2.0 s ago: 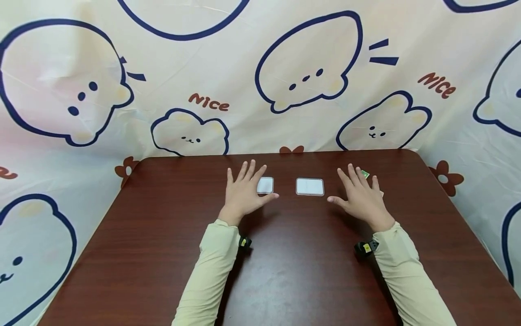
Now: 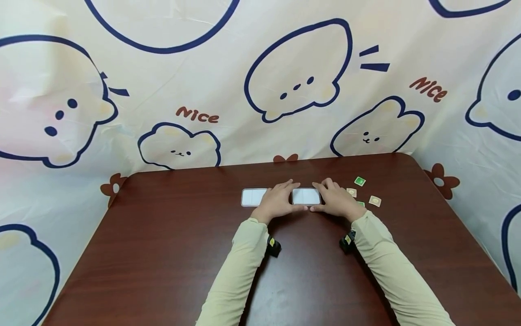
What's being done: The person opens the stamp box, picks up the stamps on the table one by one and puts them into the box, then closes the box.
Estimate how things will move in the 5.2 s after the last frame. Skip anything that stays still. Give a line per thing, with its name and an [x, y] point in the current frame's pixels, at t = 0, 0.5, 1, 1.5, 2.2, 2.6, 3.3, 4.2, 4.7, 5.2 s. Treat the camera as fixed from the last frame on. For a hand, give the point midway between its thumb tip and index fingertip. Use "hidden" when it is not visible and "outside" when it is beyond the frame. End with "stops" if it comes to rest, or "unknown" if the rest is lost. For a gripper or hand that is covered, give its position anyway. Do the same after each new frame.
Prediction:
clear plastic box lid: [306, 197] [306, 196] [306, 195] [305, 196] [307, 196] [312, 198] [312, 224] [313, 239] stops
left hand: [299, 195] [295, 195] [294, 195] [294, 196] [294, 195] [294, 196] [294, 195] [294, 195] [290, 192] [271, 187]
right hand: [306, 196] [306, 196] [306, 196] [306, 196] [310, 194] [313, 199] [315, 223] [316, 238] [316, 232] [300, 214]

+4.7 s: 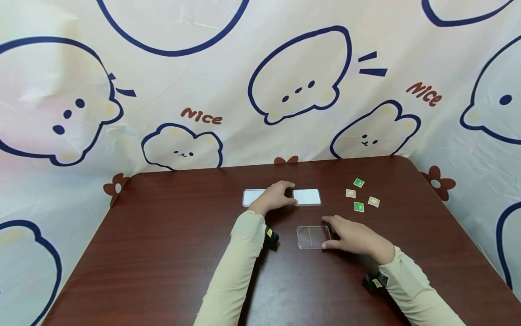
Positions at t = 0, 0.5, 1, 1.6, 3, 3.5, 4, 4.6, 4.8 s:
clear plastic box lid: [255, 197] [255, 197] [255, 197] [255, 197] [255, 198] [256, 197] [256, 198] [256, 215] [257, 225]
left hand: [291, 193] [272, 188] [251, 192] [244, 196] [244, 199] stops
right hand: [317, 232] [301, 213] [284, 201] [268, 199] [261, 198] [261, 198] [262, 198] [262, 215] [263, 224]

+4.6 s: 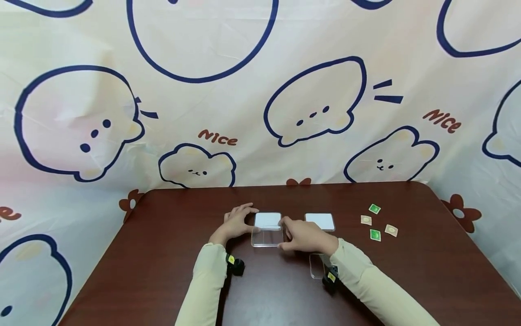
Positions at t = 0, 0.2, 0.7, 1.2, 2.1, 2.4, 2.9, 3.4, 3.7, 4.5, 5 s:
clear plastic box lid: [268, 236] [269, 247] [270, 265] [269, 267] [269, 266] [269, 266] [269, 266] [269, 266] [269, 266] hidden hidden
left hand: [255, 220] [254, 220] [255, 222] [255, 222] [256, 221] [259, 214] [284, 210] [304, 219] stops
right hand: [273, 236] [275, 246] [274, 265] [276, 269] [276, 259] [288, 249] [321, 236] [350, 230] [362, 231] [370, 233] [370, 233]

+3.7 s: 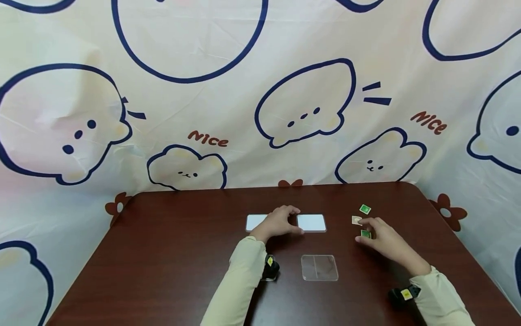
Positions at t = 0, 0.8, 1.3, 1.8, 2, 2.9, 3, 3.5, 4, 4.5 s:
green stamp: [366, 235] [366, 233] [365, 234] [366, 234] [366, 234] [353, 226] [349, 225] [329, 219] [316, 218] [308, 220]
right hand: [353, 231] [361, 233] [361, 233] [361, 234] [361, 234] [347, 226] [343, 224] [323, 220] [310, 218] [302, 220]

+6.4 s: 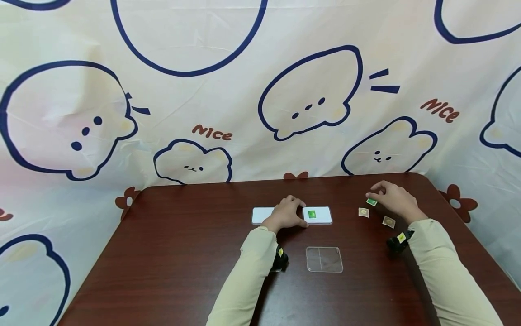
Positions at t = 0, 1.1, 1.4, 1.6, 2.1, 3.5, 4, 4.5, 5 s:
green stamp: [371, 202] [372, 201] [371, 201] [370, 201] [369, 202] [329, 210] [323, 214] stops
right hand: [365, 193] [371, 202] [370, 202] [369, 203] [367, 204] [327, 211] [320, 214] [321, 214] [324, 211]

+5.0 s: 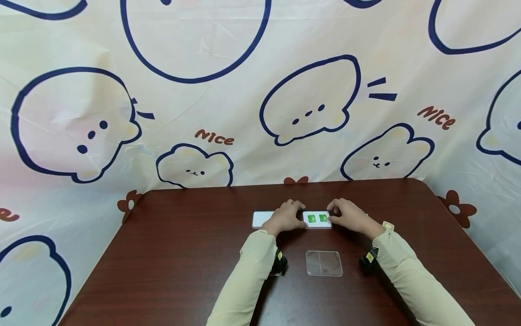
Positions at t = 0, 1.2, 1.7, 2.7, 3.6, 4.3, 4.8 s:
beige stamp: hidden hidden [362, 217] [363, 217] [346, 211] [315, 211] [296, 214]
left hand: [302, 217] [258, 215] [254, 218] unknown
right hand: [324, 214] [351, 212] [358, 215] [359, 219] [343, 213] [313, 212] [293, 215]

